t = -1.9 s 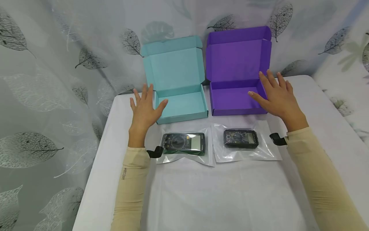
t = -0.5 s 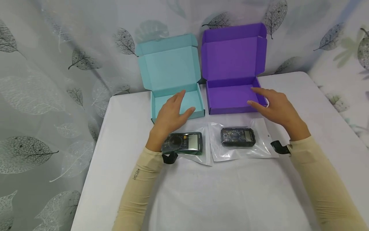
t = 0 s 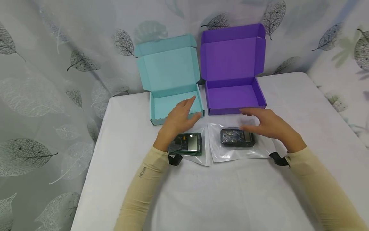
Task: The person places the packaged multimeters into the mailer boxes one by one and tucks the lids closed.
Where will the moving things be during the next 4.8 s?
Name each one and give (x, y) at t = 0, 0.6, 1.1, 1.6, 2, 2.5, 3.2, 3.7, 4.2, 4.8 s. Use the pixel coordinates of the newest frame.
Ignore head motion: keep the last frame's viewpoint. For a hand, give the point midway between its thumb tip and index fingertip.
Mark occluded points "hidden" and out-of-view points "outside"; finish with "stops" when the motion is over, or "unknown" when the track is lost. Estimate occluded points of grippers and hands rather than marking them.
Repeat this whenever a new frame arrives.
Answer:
black multimeter in clear bag: (238, 138) (238, 138) (238, 137) (238, 137) (238, 137) (238, 138) (241, 136) (247, 129) (253, 118) (252, 109)
left hand: (200, 105) (210, 110) (214, 112) (216, 112) (216, 113) (216, 111) (216, 110) (214, 109) (213, 112) unknown
right hand: (243, 120) (239, 136) (239, 138) (240, 139) (240, 139) (241, 139) (244, 137) (251, 131) (257, 120) (256, 111)

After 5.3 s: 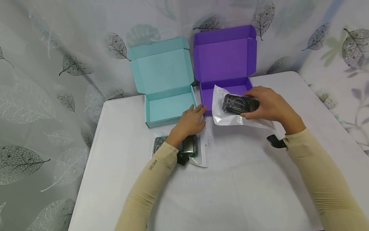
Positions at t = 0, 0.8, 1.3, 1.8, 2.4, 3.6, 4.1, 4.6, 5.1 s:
black multimeter in clear bag: (241, 105) (237, 99) (233, 96) (231, 93) (230, 92) (227, 96) (224, 98) stops
right hand: (245, 107) (240, 100) (237, 97) (234, 94) (233, 92) (230, 96) stops

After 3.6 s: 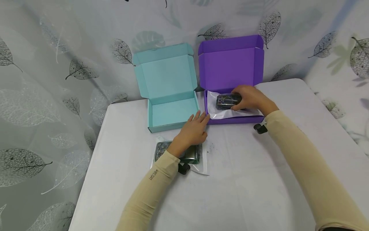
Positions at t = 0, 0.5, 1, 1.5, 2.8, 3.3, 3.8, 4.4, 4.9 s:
left hand: (209, 123) (209, 123) (209, 123) (209, 123) (206, 82) (206, 85) (204, 84) (203, 82) (203, 78)
right hand: (233, 102) (231, 104) (231, 105) (233, 103) (263, 67) (264, 69) (266, 72) (267, 76) (267, 79)

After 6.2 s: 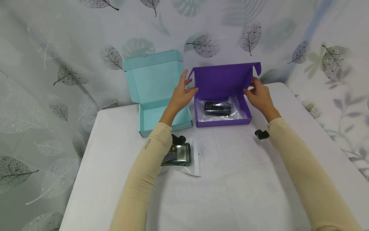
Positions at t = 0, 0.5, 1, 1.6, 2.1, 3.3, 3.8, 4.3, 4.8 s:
purple mailer box: (223, 94) (222, 96) (222, 98) (222, 99) (222, 99) (222, 100) (222, 101) (222, 102) (222, 104)
left hand: (194, 78) (197, 75) (198, 77) (198, 79) (198, 80) (194, 89) (195, 91) (198, 91) (198, 94)
right hand: (248, 83) (248, 83) (249, 86) (250, 89) (265, 81) (263, 79) (262, 81) (261, 85) (260, 89)

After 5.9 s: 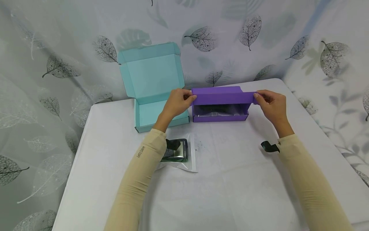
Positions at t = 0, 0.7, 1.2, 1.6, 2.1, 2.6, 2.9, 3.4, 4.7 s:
left hand: (195, 100) (195, 103) (195, 107) (194, 109) (194, 110) (194, 112) (193, 113) (194, 116) (199, 122)
right hand: (257, 94) (256, 98) (254, 101) (254, 104) (253, 106) (252, 107) (252, 107) (253, 110) (252, 120)

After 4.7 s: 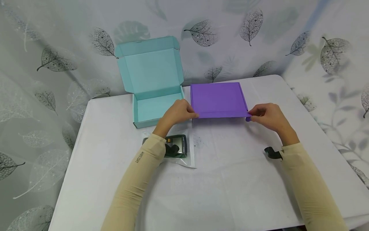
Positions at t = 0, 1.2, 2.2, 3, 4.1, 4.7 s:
right hand: (251, 116) (250, 115) (250, 115) (250, 114) (245, 109) (243, 109)

